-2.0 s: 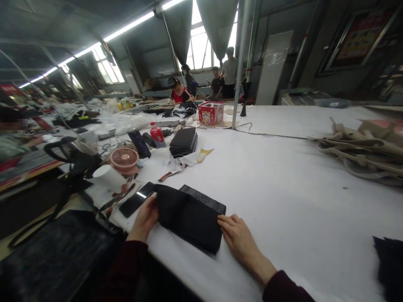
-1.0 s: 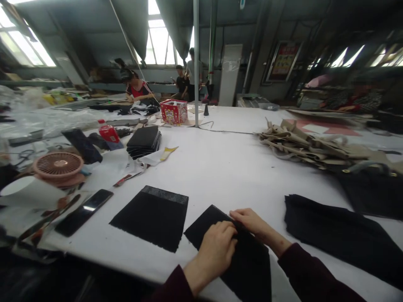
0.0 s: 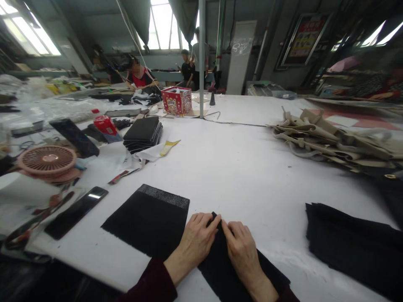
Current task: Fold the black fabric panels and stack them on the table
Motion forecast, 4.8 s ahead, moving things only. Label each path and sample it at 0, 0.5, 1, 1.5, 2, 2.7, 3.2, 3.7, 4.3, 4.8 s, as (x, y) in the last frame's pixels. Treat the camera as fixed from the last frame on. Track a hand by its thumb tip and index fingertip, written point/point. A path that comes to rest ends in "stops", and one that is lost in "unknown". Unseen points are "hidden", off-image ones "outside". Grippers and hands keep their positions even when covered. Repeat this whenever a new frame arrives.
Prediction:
left hand: (215, 229)/(223, 217) (214, 228)/(221, 216) (214, 228)/(221, 215) (215, 228)/(220, 215) (213, 229)/(222, 218) (214, 231)/(219, 230) (213, 231)/(218, 232) (215, 227)/(222, 218) stops
right hand: (228, 232)/(221, 221) (228, 232)/(221, 222) (228, 232)/(220, 221) (228, 232)/(220, 222) (227, 232)/(220, 221) (228, 232)/(221, 221) (228, 220)/(224, 217) (229, 227)/(222, 218) (228, 230)/(220, 221) (228, 230)/(220, 222)

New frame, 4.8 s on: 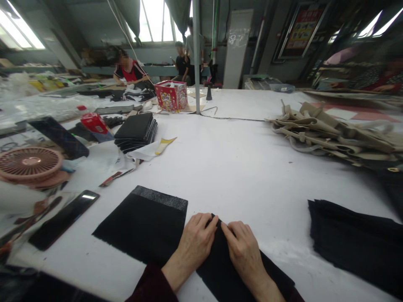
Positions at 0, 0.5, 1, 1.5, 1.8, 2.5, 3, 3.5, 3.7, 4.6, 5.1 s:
black fabric panel: (229, 268) (227, 266) (234, 277) (238, 282) (243, 286) (245, 294) (246, 296) (249, 298) (251, 299) outside outside
left hand: (213, 228)/(221, 218) (211, 225)/(217, 212) (216, 231)/(224, 219) (215, 234)/(227, 221) (218, 237)/(231, 224) (225, 244)/(239, 234) (231, 248)/(248, 240) (235, 251)/(255, 248) (239, 255)/(257, 250) (251, 269)/(277, 268) (250, 267)/(280, 270)
right hand: (229, 233)/(220, 224) (229, 233)/(221, 225) (231, 232)/(225, 225) (239, 238)/(231, 232) (245, 244)/(236, 237) (259, 259)/(248, 248) (270, 269)/(257, 259) (282, 280)/(267, 265) (287, 284)/(271, 268) (297, 295)/(283, 280) outside/(296, 298)

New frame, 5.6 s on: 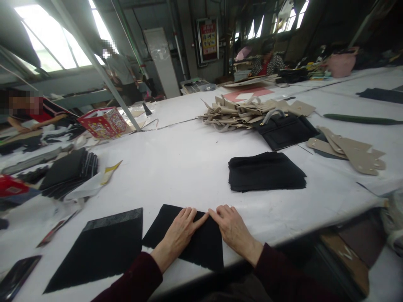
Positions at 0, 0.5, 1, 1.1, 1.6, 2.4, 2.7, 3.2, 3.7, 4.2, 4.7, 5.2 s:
black fabric panel: (190, 235) (187, 235) (190, 237) (200, 234) (260, 206) (266, 168) (258, 169) (231, 175) stops
black fabric panel: (102, 249) (102, 249) (102, 249) (102, 249) (102, 249) (102, 249) (102, 249) (102, 249) (102, 249) (87, 253) (105, 244) (123, 234)
left hand: (192, 223)/(210, 213) (169, 223)/(185, 209) (182, 210)/(181, 212) (186, 211)/(184, 215) (238, 193)/(238, 195) (242, 162)/(242, 160) (242, 160)/(243, 157) (217, 176)/(213, 171) (123, 234)/(126, 236) (115, 235)/(118, 234) unknown
right hand: (220, 220)/(210, 212) (227, 227)/(215, 216) (221, 216)/(211, 210) (215, 218)/(207, 206) (269, 196)/(258, 192) (271, 158)/(264, 154) (256, 158)/(254, 153) unknown

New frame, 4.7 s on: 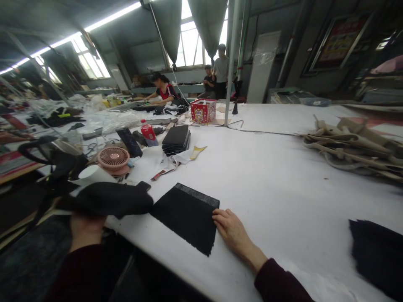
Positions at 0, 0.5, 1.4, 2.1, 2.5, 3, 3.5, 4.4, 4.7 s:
black fabric panel: (207, 223) (229, 231) (283, 273) (277, 261) (276, 260) (276, 262) (283, 279) (291, 291) (289, 292)
right hand: (216, 220)/(211, 221) (249, 213)/(239, 222) (270, 239)/(261, 227) (268, 239)/(259, 227) (268, 239)/(259, 226) (267, 238)/(260, 227) (271, 242)/(262, 229) (283, 253)/(273, 239) (289, 262)/(279, 248)

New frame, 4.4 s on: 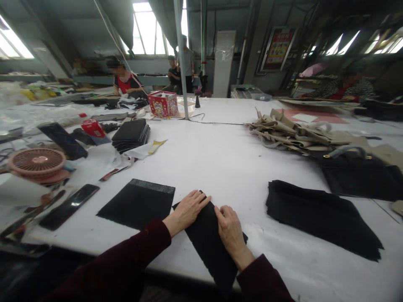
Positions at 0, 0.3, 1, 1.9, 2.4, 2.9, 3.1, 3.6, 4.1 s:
black fabric panel: (210, 236) (208, 235) (208, 232) (207, 232) (205, 232) (204, 231) (204, 232) (202, 233) (200, 230)
left hand: (199, 207)/(211, 198) (202, 210)/(214, 202) (208, 216)/(221, 210) (218, 224)/(233, 221) (221, 229)/(235, 224) (221, 231)/(241, 230) (222, 232)/(242, 230) (209, 222)/(227, 217) (204, 219)/(222, 213)
right hand: (220, 215)/(214, 207) (224, 221)/(218, 213) (235, 230)/(226, 221) (244, 242)/(235, 230) (248, 246)/(239, 236) (260, 259)/(250, 250) (263, 255)/(252, 243) (238, 244)/(235, 228) (231, 235)/(229, 220)

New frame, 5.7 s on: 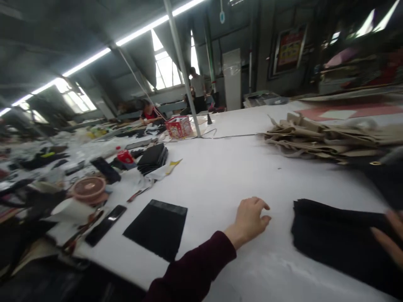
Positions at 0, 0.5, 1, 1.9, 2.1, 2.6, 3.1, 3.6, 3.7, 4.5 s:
black fabric panel: (158, 227) (158, 227) (154, 228) (153, 228) (151, 228) (111, 219) (73, 232) (218, 269) (223, 271) (223, 264)
left hand: (269, 218)/(268, 210) (171, 224)/(173, 228) (166, 222)/(172, 223) (163, 219)/(166, 219) (164, 220)/(166, 220) (89, 209)/(97, 205) (120, 222)/(135, 220) (212, 250)/(217, 243) (209, 246)/(214, 239) (211, 235)/(215, 230)

